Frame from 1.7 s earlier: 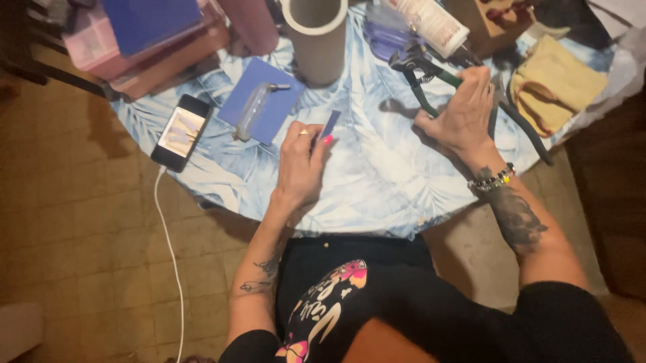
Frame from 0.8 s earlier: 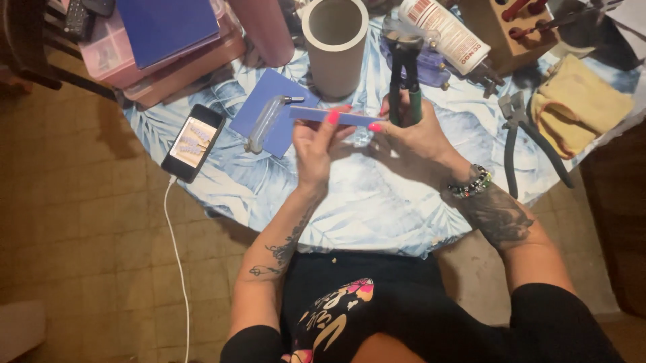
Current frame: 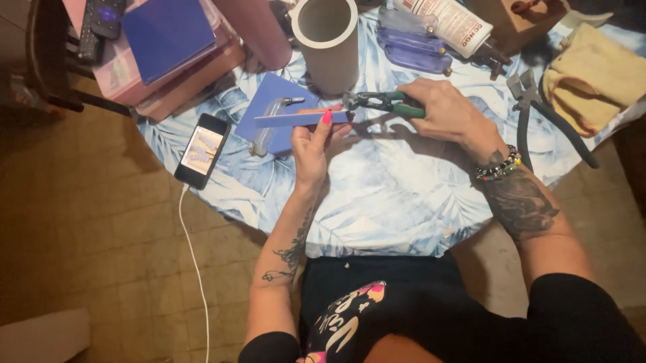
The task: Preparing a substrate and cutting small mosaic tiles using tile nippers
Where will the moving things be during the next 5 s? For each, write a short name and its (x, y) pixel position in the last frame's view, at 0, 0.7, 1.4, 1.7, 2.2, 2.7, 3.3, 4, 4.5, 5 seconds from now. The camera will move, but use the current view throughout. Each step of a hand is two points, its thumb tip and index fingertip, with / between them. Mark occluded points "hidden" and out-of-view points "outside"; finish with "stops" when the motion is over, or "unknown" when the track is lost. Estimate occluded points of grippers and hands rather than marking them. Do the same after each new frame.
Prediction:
right hand: (406, 108)/(398, 98) (409, 115)/(395, 102) (408, 113)/(407, 108) (410, 114)/(412, 113) (406, 114)/(410, 107) (409, 116)/(401, 96) (407, 116)/(398, 101) (403, 112)/(416, 109) (412, 113)/(407, 96) (412, 115)/(405, 100)

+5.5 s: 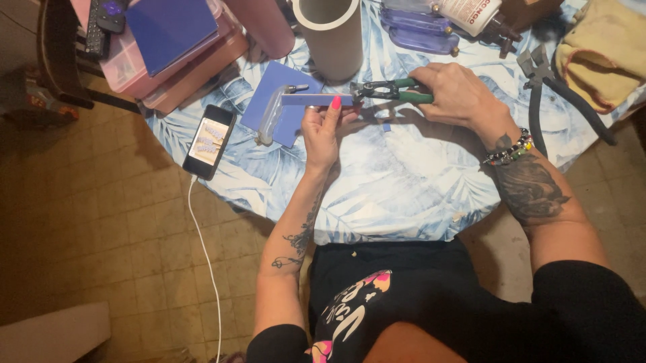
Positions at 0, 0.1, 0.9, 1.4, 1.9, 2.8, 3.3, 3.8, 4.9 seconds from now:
green-handled tile nippers: (396, 92) (398, 92) (399, 88) (403, 77) (396, 84) (396, 89) (400, 89) (399, 84) (396, 90)
left hand: (336, 102)/(335, 105) (337, 102)/(337, 105) (332, 98)/(336, 92) (327, 96)/(335, 89) (328, 97)/(334, 90) (335, 99)/(341, 94) (317, 95)/(317, 88) stops
right hand: (419, 95)/(415, 86) (419, 95)/(417, 88) (410, 90)/(427, 84) (416, 88)/(422, 66) (413, 95)/(413, 77) (410, 96)/(411, 80) (413, 94)/(423, 85) (416, 94)/(420, 73) (410, 96)/(421, 85)

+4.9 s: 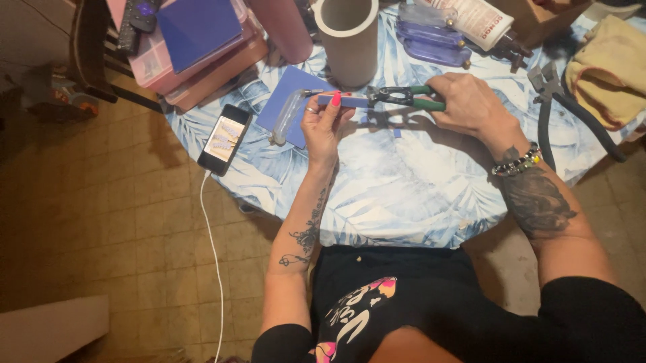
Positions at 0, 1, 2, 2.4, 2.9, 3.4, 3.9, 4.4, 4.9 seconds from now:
narrow blue tile strip: (343, 101) (343, 101) (347, 99) (347, 101) (349, 102) (350, 103) (352, 103) (356, 104) (356, 107)
left hand: (334, 98)/(334, 94) (337, 98)/(337, 96) (338, 98)/(340, 93) (341, 99)/(343, 93) (341, 98)/(343, 94) (347, 100)/(348, 97) (350, 102)/(351, 96) (348, 101)/(350, 96) (344, 100)/(346, 97)
right hand: (422, 104)/(433, 95) (427, 96)/(442, 87) (427, 105)/(427, 87) (424, 104)/(426, 90) (424, 101)/(434, 95) (427, 103)/(430, 81) (422, 105)/(427, 92) (415, 101)/(437, 100) (422, 95)/(444, 93)

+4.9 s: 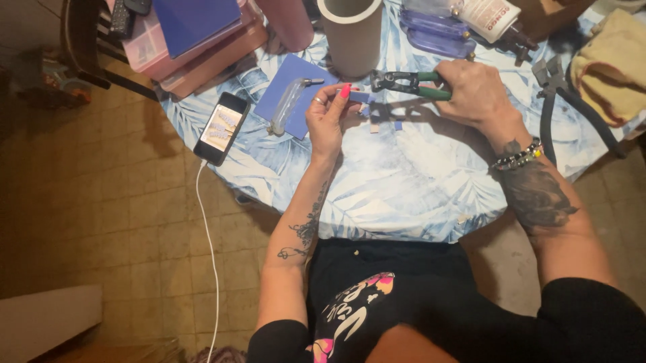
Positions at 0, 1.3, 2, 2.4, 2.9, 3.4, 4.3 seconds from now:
left hand: (344, 89)/(346, 86) (351, 92)/(352, 89) (348, 92)/(351, 88) (346, 91)/(350, 84) (352, 93)/(354, 86) (356, 94)/(358, 87) (357, 95)/(359, 87)
right hand: (424, 86)/(446, 85) (425, 98)/(428, 83) (421, 89)/(447, 88) (428, 97)/(430, 80) (428, 99)/(426, 80) (427, 98)/(427, 84) (423, 93)/(433, 86)

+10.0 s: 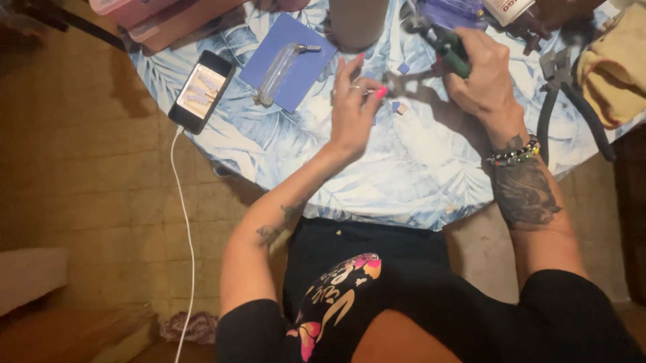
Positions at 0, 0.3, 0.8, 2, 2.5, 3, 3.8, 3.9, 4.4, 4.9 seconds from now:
green-handled tile nippers: (444, 44) (462, 32) (483, 22) (482, 252) (489, 247) (496, 242) (433, 137) (422, 106) (405, 46) (410, 69)
bunch of small blue mosaic pieces: (394, 97) (420, 83) (422, 47) (377, 64) stops
left hand: (386, 88)/(388, 94) (417, 89)/(417, 90) (417, 57)/(428, 54) (281, 227)/(270, 231) (309, 199)/(306, 199) (322, 215)/(316, 221) (382, 136)/(377, 123) (381, 133)/(374, 125) (362, 107)/(365, 100) (347, 80)/(350, 74)
right hand: (450, 65)/(449, 38) (462, 50)/(466, 24) (478, 36)/(479, 8) (464, 269)/(463, 282) unknown

